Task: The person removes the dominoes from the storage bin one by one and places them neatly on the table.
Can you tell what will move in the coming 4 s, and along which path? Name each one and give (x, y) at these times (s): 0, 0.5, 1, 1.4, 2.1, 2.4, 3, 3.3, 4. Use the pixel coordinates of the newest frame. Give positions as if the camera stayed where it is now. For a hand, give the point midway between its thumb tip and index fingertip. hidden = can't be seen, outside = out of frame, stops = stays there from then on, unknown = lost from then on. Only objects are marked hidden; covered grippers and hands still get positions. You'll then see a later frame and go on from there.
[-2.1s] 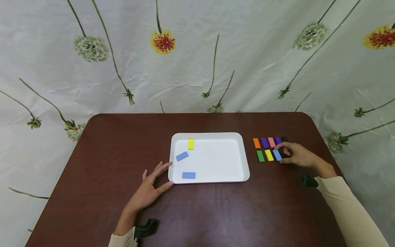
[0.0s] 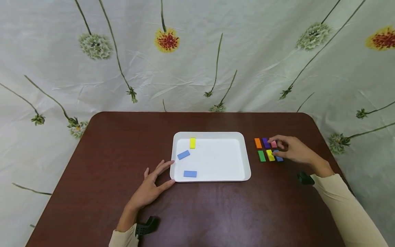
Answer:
right hand: (262, 149) (252, 146) (234, 142) (220, 139) (192, 141) (185, 142) (183, 145) (184, 147) (188, 142)

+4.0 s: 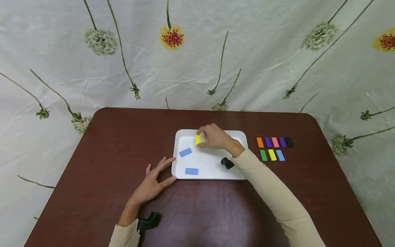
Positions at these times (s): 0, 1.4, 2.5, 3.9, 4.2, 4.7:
yellow domino: (198, 139) (257, 134) (288, 154) stops
right hand: (190, 140) (248, 135) (280, 154) (247, 142) (226, 142) (199, 143)

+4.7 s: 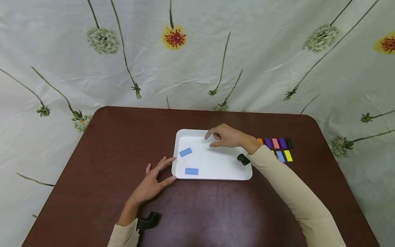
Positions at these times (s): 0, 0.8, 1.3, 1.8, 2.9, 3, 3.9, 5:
light blue domino: (186, 152) (183, 152) (186, 150) (196, 141) (296, 147) (297, 150) (295, 153) (295, 154)
right hand: (200, 143) (176, 151) (179, 151) (189, 141) (289, 148) (291, 151) (289, 155) (221, 152)

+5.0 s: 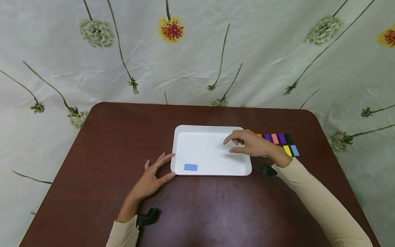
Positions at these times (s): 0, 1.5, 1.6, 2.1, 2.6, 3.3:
light blue domino: (191, 167) (193, 168) (193, 168) (199, 155) (233, 132) (288, 129)
right hand: (220, 149) (186, 168) (186, 168) (192, 156) (225, 133) (277, 130)

